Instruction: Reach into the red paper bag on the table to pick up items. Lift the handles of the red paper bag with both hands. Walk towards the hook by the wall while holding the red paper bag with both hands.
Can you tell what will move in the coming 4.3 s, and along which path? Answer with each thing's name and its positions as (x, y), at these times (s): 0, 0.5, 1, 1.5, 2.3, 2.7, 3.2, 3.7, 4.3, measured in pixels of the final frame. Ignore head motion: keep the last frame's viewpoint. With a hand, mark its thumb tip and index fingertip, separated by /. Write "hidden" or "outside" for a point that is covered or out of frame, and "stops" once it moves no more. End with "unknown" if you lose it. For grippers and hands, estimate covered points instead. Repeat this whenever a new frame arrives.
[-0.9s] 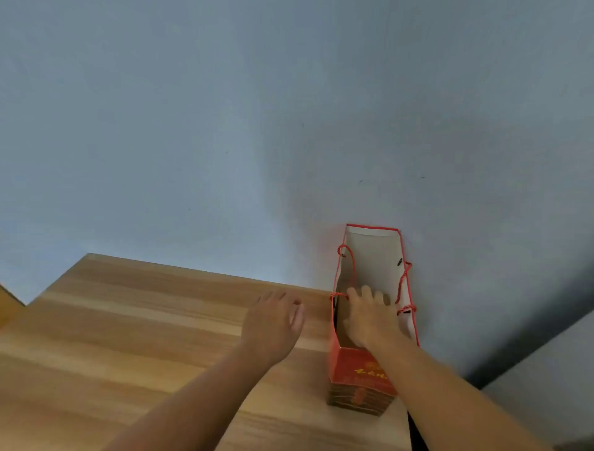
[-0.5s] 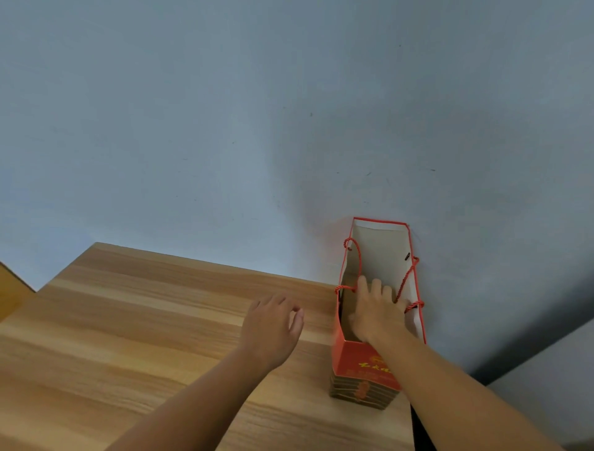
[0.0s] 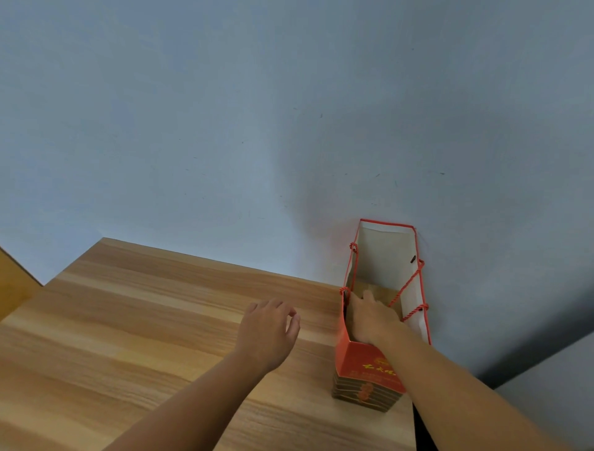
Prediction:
red paper gift bag: (381, 325) (374, 326) (349, 349) (297, 350) outside outside hidden hidden outside
left hand: (299, 312)/(296, 312) (359, 283)/(345, 269) (374, 256)/(365, 255) (293, 248)/(292, 249) (12, 375)/(29, 362) outside unknown
right hand: (346, 321)/(343, 293) (368, 253)/(372, 248) (369, 242)/(370, 252) (349, 253)/(338, 246) (93, 351)/(86, 352) outside unknown

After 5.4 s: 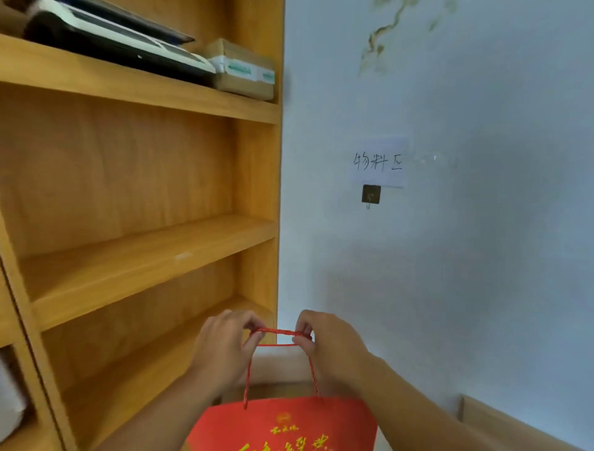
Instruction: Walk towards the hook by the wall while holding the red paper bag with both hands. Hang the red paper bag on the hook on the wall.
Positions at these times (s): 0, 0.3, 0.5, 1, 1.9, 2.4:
red paper gift bag: (285, 426) (294, 377) (297, 355) (317, 319) (332, 249) (348, 256)
left hand: (265, 332)/(265, 331) (293, 297)/(293, 299) (304, 275)/(306, 275) (331, 248)/(333, 244) (344, 206)/(344, 203) (355, 210)/(354, 208)
right hand: (295, 334)/(297, 333) (319, 306)/(322, 306) (329, 288)/(331, 290) (351, 257)/(354, 258) (360, 207)/(362, 207) (373, 213)/(373, 214)

